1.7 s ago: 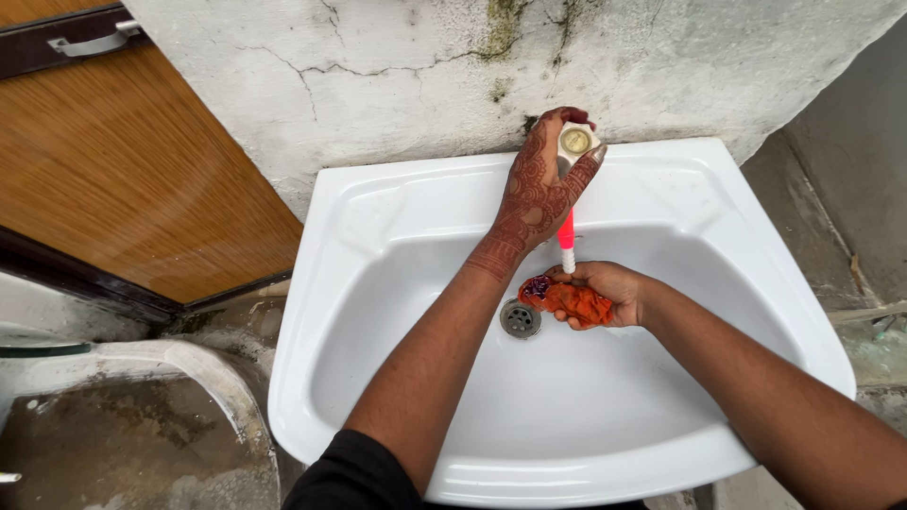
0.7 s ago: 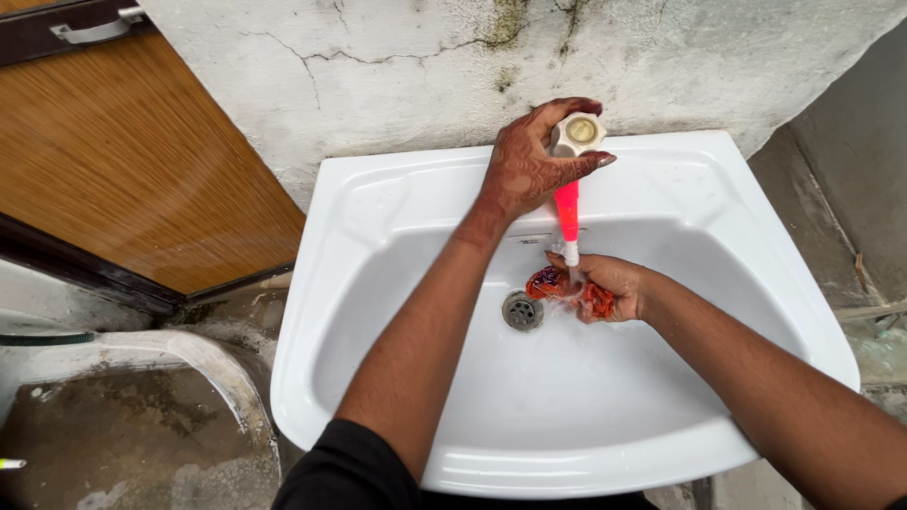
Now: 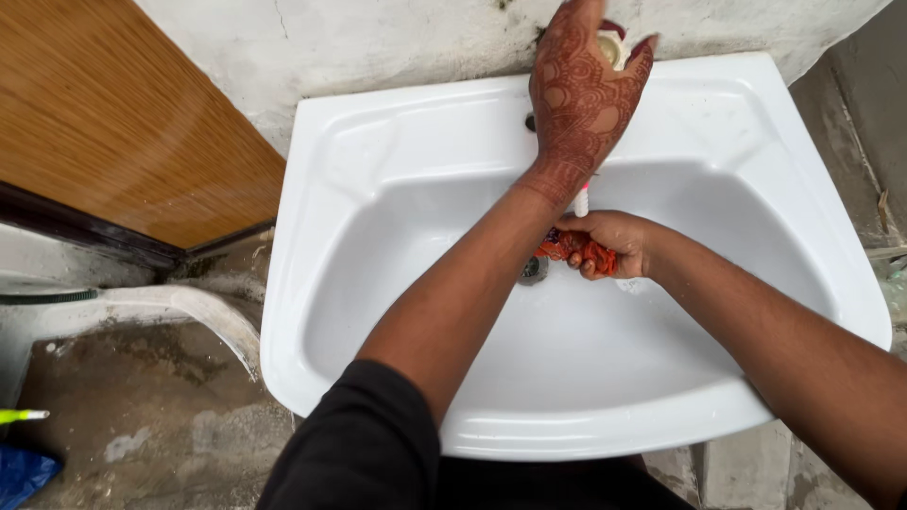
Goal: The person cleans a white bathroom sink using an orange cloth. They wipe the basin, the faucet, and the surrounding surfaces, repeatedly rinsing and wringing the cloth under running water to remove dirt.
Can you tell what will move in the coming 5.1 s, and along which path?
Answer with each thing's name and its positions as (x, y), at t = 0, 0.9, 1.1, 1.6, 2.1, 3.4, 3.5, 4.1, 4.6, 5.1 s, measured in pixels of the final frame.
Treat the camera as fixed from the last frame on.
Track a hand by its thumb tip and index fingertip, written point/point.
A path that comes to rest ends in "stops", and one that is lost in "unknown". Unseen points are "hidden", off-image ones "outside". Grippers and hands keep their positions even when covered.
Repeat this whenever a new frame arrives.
orange cloth: (581, 251) (575, 251) (567, 250) (561, 277) (535, 246) (560, 182) (564, 190) (525, 191) (533, 200) (431, 124)
left hand: (654, 48)/outside (535, 201)/(510, 173) (536, 204)/(537, 188) (515, 221)/(509, 210) (508, 220)/(511, 215) (541, 206)/(544, 167) (549, 225)/(551, 181) (534, 194)/(524, 167) (542, 188)/(539, 175) (342, 105)/(340, 91)
right hand: (555, 220)/(554, 243) (545, 219)/(555, 242) (545, 217)/(569, 245) (551, 288)/(531, 265) (517, 233)/(528, 256) (555, 192)/(557, 150) (557, 189)/(573, 164) (538, 219)/(542, 189) (553, 202)/(551, 178) (426, 184)/(411, 142)

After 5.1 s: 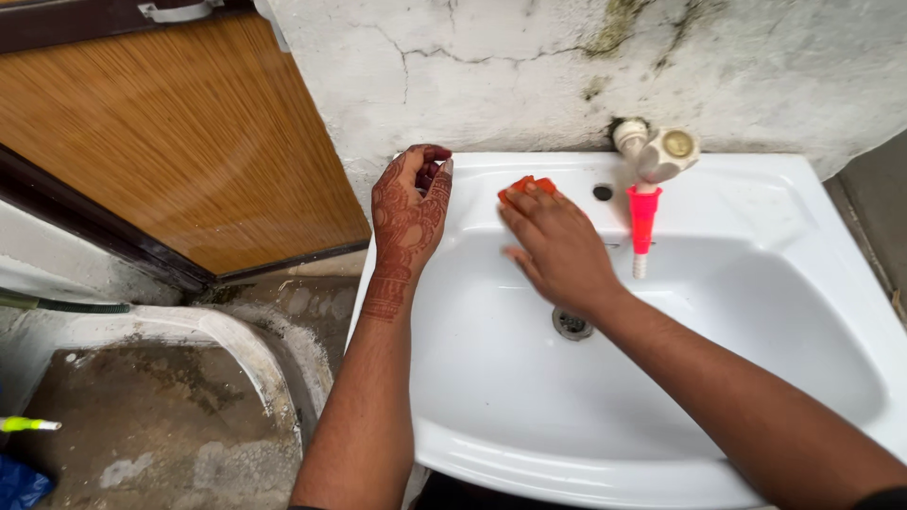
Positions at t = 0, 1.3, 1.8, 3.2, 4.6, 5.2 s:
orange cloth: (527, 190) hidden (480, 278) hidden (556, 176) (678, 252)
left hand: (450, 166)/(448, 155) (421, 168)/(419, 167) (420, 171)/(420, 170) (436, 182)/(427, 171) (431, 189)/(419, 172) (598, 215)/(603, 159)
right hand: (513, 241)/(507, 204) (416, 259)/(412, 234) (468, 259)/(445, 218) (533, 223)/(583, 181) (514, 236)/(539, 188) (688, 234)/(661, 212)

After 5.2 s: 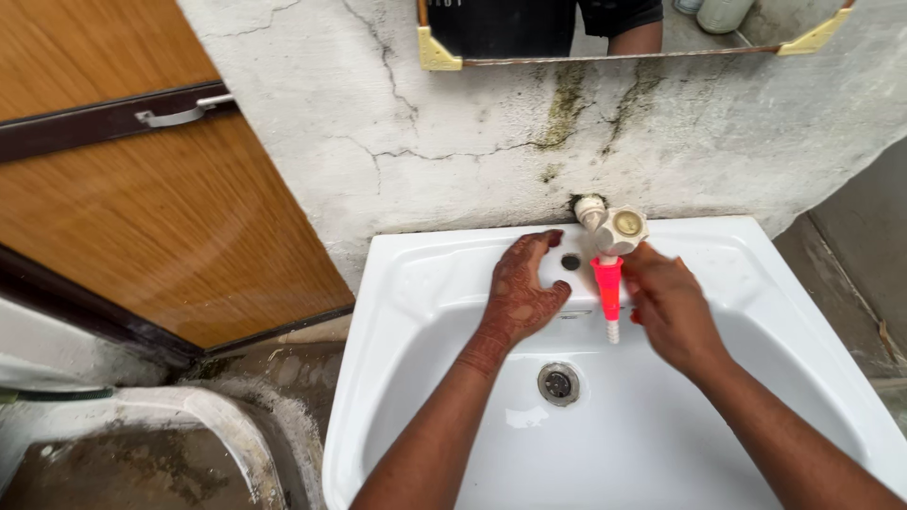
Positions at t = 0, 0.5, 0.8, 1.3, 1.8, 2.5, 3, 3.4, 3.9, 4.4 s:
orange cloth: (639, 312) (581, 251) (710, 244) (748, 226) (714, 274) (667, 342) (598, 386) (610, 374) (623, 380) (584, 399)
left hand: (561, 283)/(560, 231) (554, 277)/(557, 227) (572, 284)/(570, 240) (570, 284)/(575, 247) (574, 286)/(578, 246) (617, 295)/(592, 266) (612, 273)/(592, 272) (612, 279)/(587, 274) (586, 360)/(562, 323) (533, 378)/(517, 350)
right hand: (647, 295)/(620, 275) (617, 281)/(597, 272) (722, 272)/(696, 244) (687, 253)/(740, 216) (635, 269)/(620, 260) (686, 334)/(659, 327) (595, 371)/(576, 367) (596, 364)/(583, 353) (597, 363)/(592, 368) (583, 386)/(558, 377)

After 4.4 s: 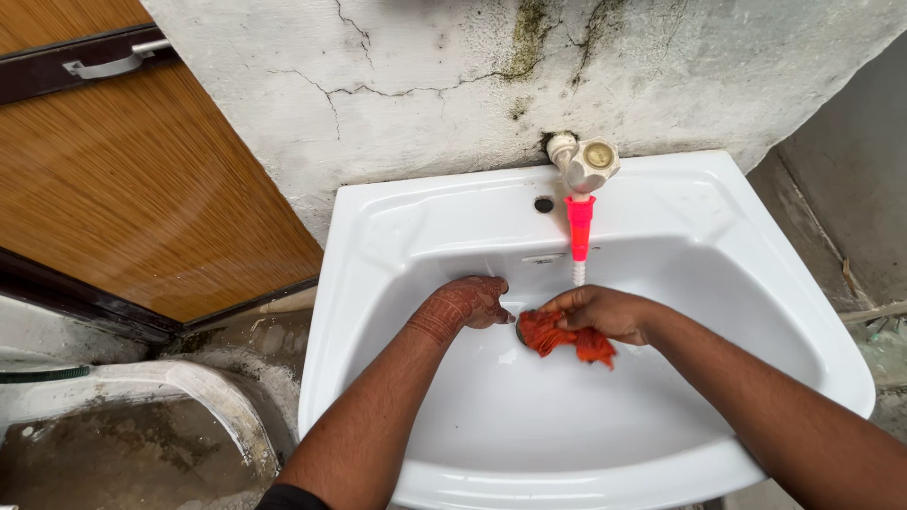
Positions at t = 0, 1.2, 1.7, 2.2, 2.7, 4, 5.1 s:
orange cloth: (563, 337) (728, 190) (685, 178) (643, 182) (647, 183) (724, 160) (721, 197)
left hand: (512, 322)/(497, 297) (520, 318)/(502, 292) (547, 264)/(552, 246) (532, 250)/(533, 214) (535, 250)/(535, 212) (530, 252)/(537, 212) (527, 253)/(535, 214)
right hand: (561, 325)/(537, 319) (695, 192)/(751, 166) (679, 207)/(669, 188) (630, 214)/(628, 192) (669, 213)/(651, 186) (723, 189)/(717, 160) (735, 234)/(722, 199)

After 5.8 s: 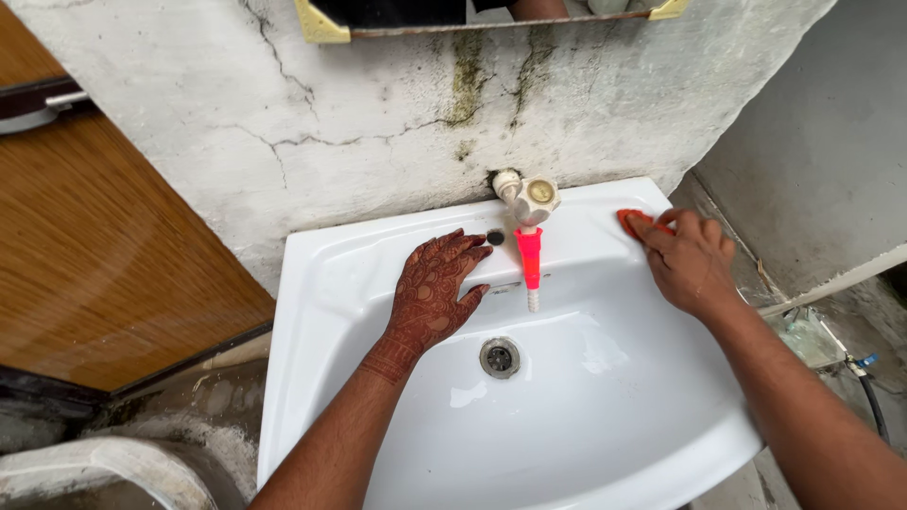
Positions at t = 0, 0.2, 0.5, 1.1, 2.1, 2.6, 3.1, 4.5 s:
orange cloth: (632, 221) (637, 212) (605, 209) (603, 216) (637, 234) (634, 210) (622, 230) (648, 229)
right hand: (655, 249)/(633, 228) (633, 241)/(625, 215) (602, 237)/(609, 209) (586, 252)/(603, 216) (632, 220)/(637, 210) (650, 216)/(637, 208) (627, 231)/(623, 223) (645, 229)/(646, 216)

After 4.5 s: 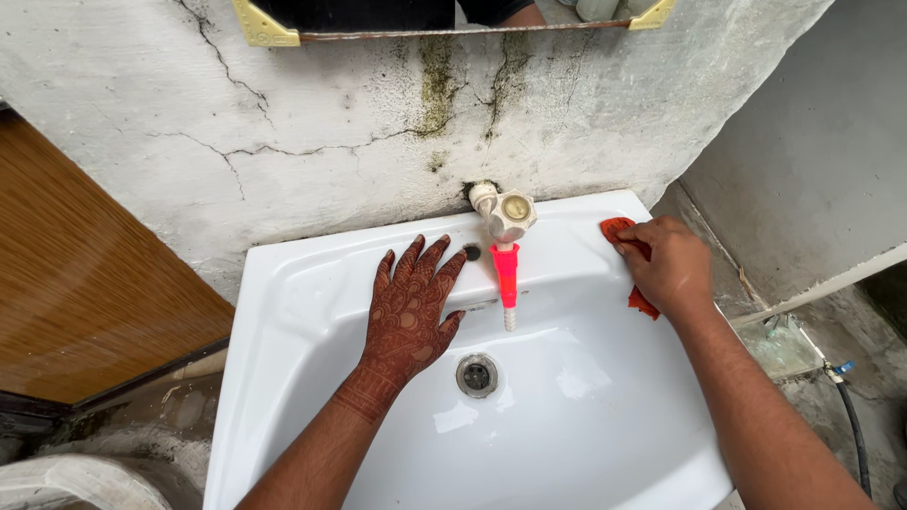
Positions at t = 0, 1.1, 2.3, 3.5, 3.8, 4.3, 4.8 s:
orange cloth: (626, 248) (626, 239) (631, 228) (656, 238) (685, 307) (672, 286) (629, 239)
right hand: (623, 248)/(625, 234) (624, 233)/(623, 222) (640, 222)/(635, 211) (655, 229)/(657, 216) (685, 303)/(682, 292) (668, 285)/(663, 276) (632, 247)/(621, 236)

